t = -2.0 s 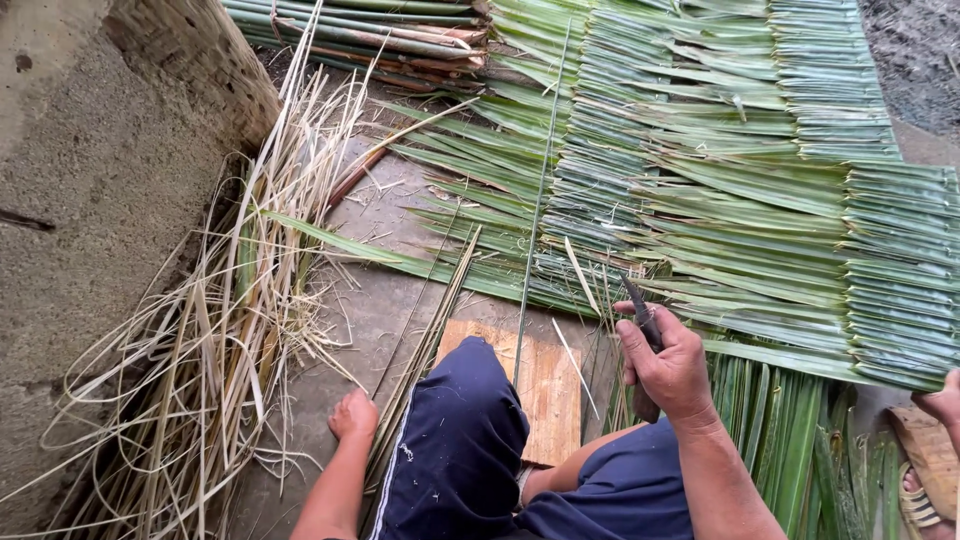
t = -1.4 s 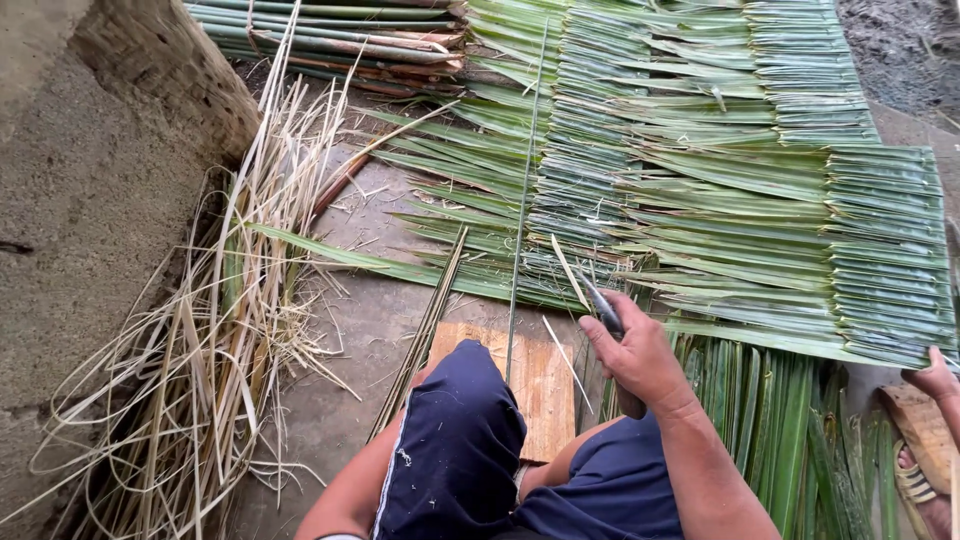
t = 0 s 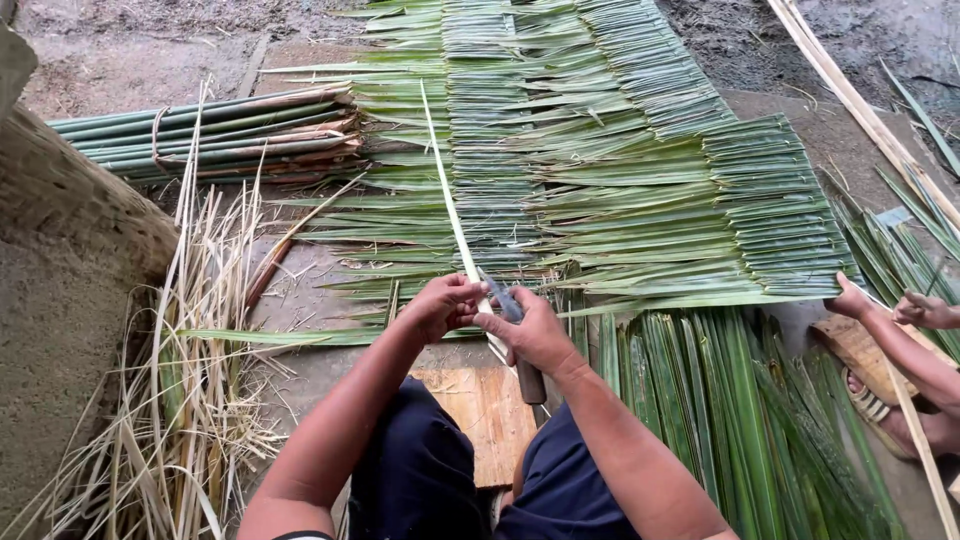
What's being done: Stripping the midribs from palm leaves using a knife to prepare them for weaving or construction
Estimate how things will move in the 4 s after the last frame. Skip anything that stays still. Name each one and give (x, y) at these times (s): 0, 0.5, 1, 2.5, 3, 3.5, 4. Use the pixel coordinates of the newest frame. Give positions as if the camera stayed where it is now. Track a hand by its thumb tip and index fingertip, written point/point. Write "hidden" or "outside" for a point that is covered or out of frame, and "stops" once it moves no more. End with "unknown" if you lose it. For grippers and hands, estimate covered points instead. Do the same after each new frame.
wooden-handled knife: (518, 330) (524, 374) (529, 467) hidden hidden hidden hidden
long green palm stalk strip: (459, 233) (457, 247) (460, 218) (484, 249) (484, 251) (477, 248) (473, 245)
left hand: (492, 285)/(475, 290) (445, 227)/(466, 232) (471, 207)/(468, 225) (479, 223)/(502, 221) (483, 224)/(506, 224) (472, 221)/(496, 221) (462, 226)/(486, 225)
right hand: (477, 323)/(494, 308) (498, 335)/(501, 324) (530, 415)/(498, 433) (492, 292)/(500, 312) (492, 310)/(501, 337) (474, 349)/(497, 365) (487, 349)/(506, 387)

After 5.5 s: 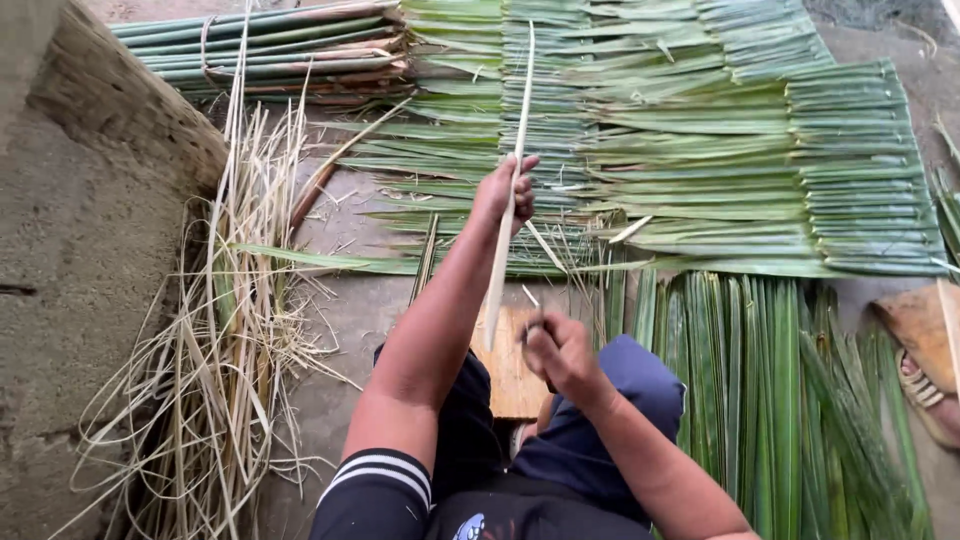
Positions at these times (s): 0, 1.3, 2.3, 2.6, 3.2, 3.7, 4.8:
wooden-handled knife: (535, 342) (642, 253) (544, 232) (556, 227) (559, 241) (562, 259) (557, 266)
long green palm stalk strip: (514, 183) (500, 175) (439, 138) (438, 134) (451, 111) (480, 78) (526, 156)
slim pale stalk offcut: (546, 247) (546, 247) (521, 202) (525, 209) (381, 255) (228, 303) (228, 303)
short wide pale stalk offcut: (630, 229) (630, 229) (550, 215) (535, 213) (384, 246) (215, 283) (215, 283)
left hand: (510, 157)/(538, 159) (482, 279)/(498, 264) (452, 258)/(453, 241) (451, 258)/(450, 240) (462, 247)/(464, 224) (472, 250)/(484, 226) (492, 269)/(512, 268)
right hand: (533, 332)/(520, 341) (636, 235)/(636, 234) (538, 239)/(545, 241) (543, 241)/(554, 232) (474, 213)/(466, 208) (541, 263)/(540, 246) (530, 242)/(509, 227)

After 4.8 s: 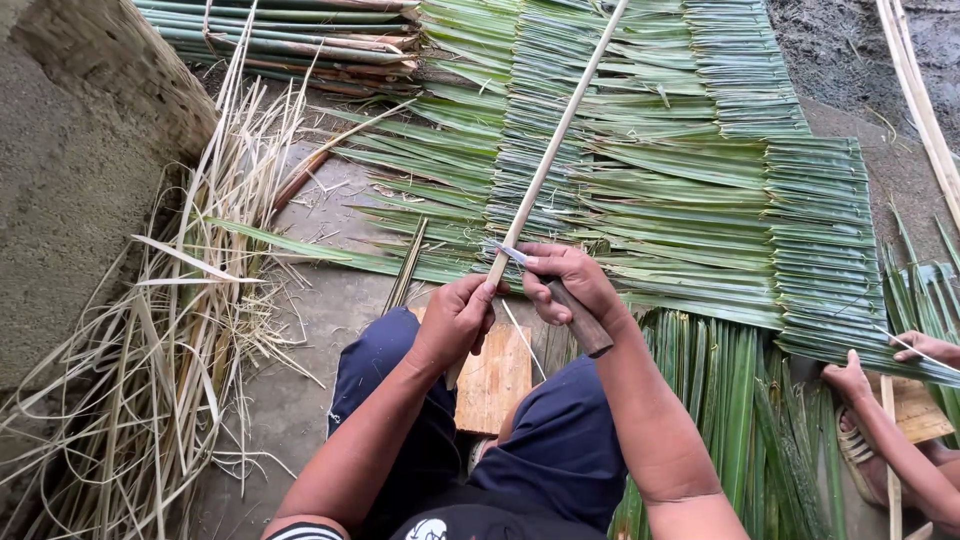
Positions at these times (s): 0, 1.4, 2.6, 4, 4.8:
wooden-handled knife: (554, 291) (585, 198) (541, 226) (518, 246) (611, 206)
long green palm stalk strip: (540, 177) (535, 183) (521, 178) (483, 201) (442, 264)
left hand: (489, 284)/(508, 287) (326, 377)/(320, 349) (412, 290)/(414, 307) (373, 348)/(354, 278) (399, 314)/(398, 337)
right hand: (529, 263)/(511, 245) (581, 158)/(559, 151) (519, 190)/(496, 187) (490, 204)/(470, 200) (594, 144)/(592, 145)

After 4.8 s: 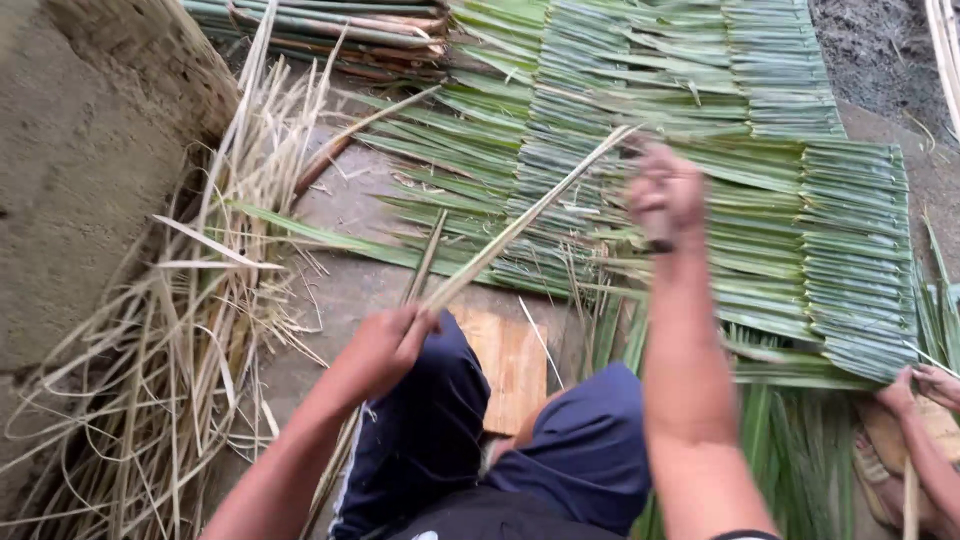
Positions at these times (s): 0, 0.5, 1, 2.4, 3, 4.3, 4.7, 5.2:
wooden-handled knife: (657, 213) (565, 285) (627, 226) (521, 288) (521, 294) (640, 241) (664, 243) (670, 240)
long green palm stalk strip: (480, 264) (472, 272) (468, 302) (419, 359) (439, 343) (533, 342) (539, 358) (537, 363)
thin pale pith shaving: hidden (466, 205) (455, 239) (360, 270) hidden hidden hidden hidden
left hand: (436, 314)/(432, 336) (436, 314)/(439, 332) (425, 350)/(422, 375) (329, 341)/(330, 375) (459, 296)/(448, 240) (514, 356)/(519, 367) (519, 371)/(518, 379) (517, 373)/(515, 387)
right hand: (644, 147)/(642, 148) (540, 249)/(514, 228) (603, 178)/(586, 170) (501, 256)/(499, 271) (497, 253)/(493, 272) (647, 243)/(616, 242) (640, 250)/(635, 252) (656, 243)/(636, 258)

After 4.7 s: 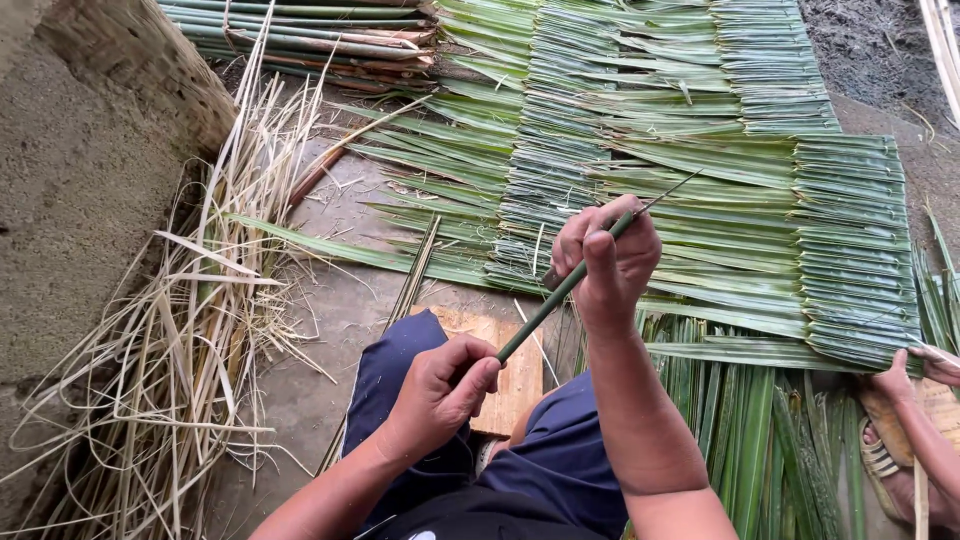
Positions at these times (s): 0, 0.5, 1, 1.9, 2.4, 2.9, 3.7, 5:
wooden-handled knife: (621, 228) (626, 225) (620, 226) (600, 222) (592, 215) (595, 217) (586, 226) (591, 231)
long green palm stalk strip: (510, 348) (507, 353) (497, 358) (478, 355) (472, 349) (473, 348) (467, 356) (470, 358)
left hand: (495, 363)/(495, 371) (493, 365)/(491, 379) (487, 368)/(487, 381) (466, 371)/(466, 381) (464, 368)/(464, 370) (462, 365)/(462, 365) (458, 371)/(459, 379) (465, 371)/(463, 382)
right hand: (596, 235)/(597, 240) (611, 227)/(598, 245) (583, 225)/(587, 244) (561, 233)/(576, 232) (553, 249)/(571, 230) (554, 262)/(575, 229) (549, 238)/(565, 243) (556, 232)/(576, 242)

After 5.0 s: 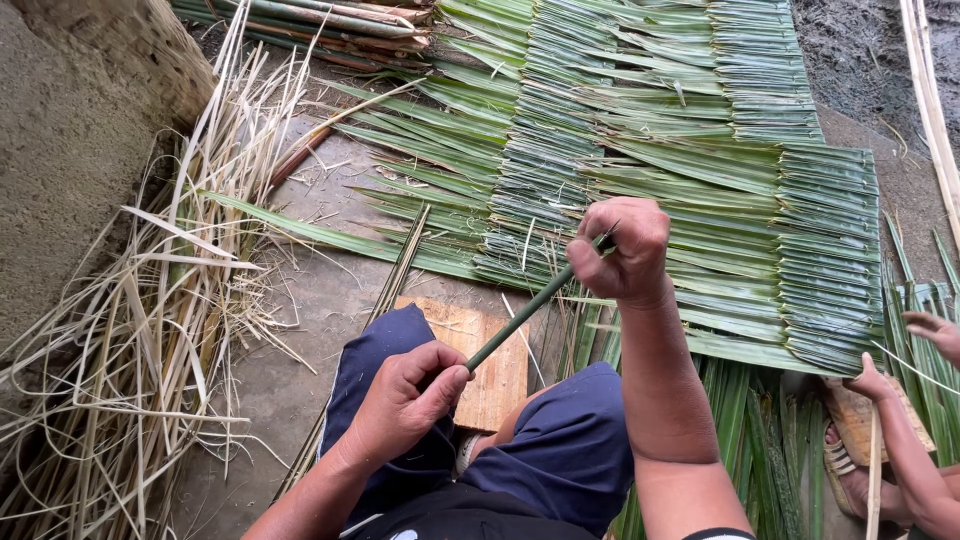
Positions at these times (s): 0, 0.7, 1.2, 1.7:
long green palm stalk strip: (474, 361) (481, 347) (490, 341) (496, 332)
left hand: (466, 374)/(463, 385) (471, 360)/(470, 368) (482, 350)/(484, 358) (493, 339)/(489, 345)
right hand: (572, 236)/(590, 247) (574, 264)/(571, 245) (550, 291)/(553, 281) (513, 322)/(523, 300)

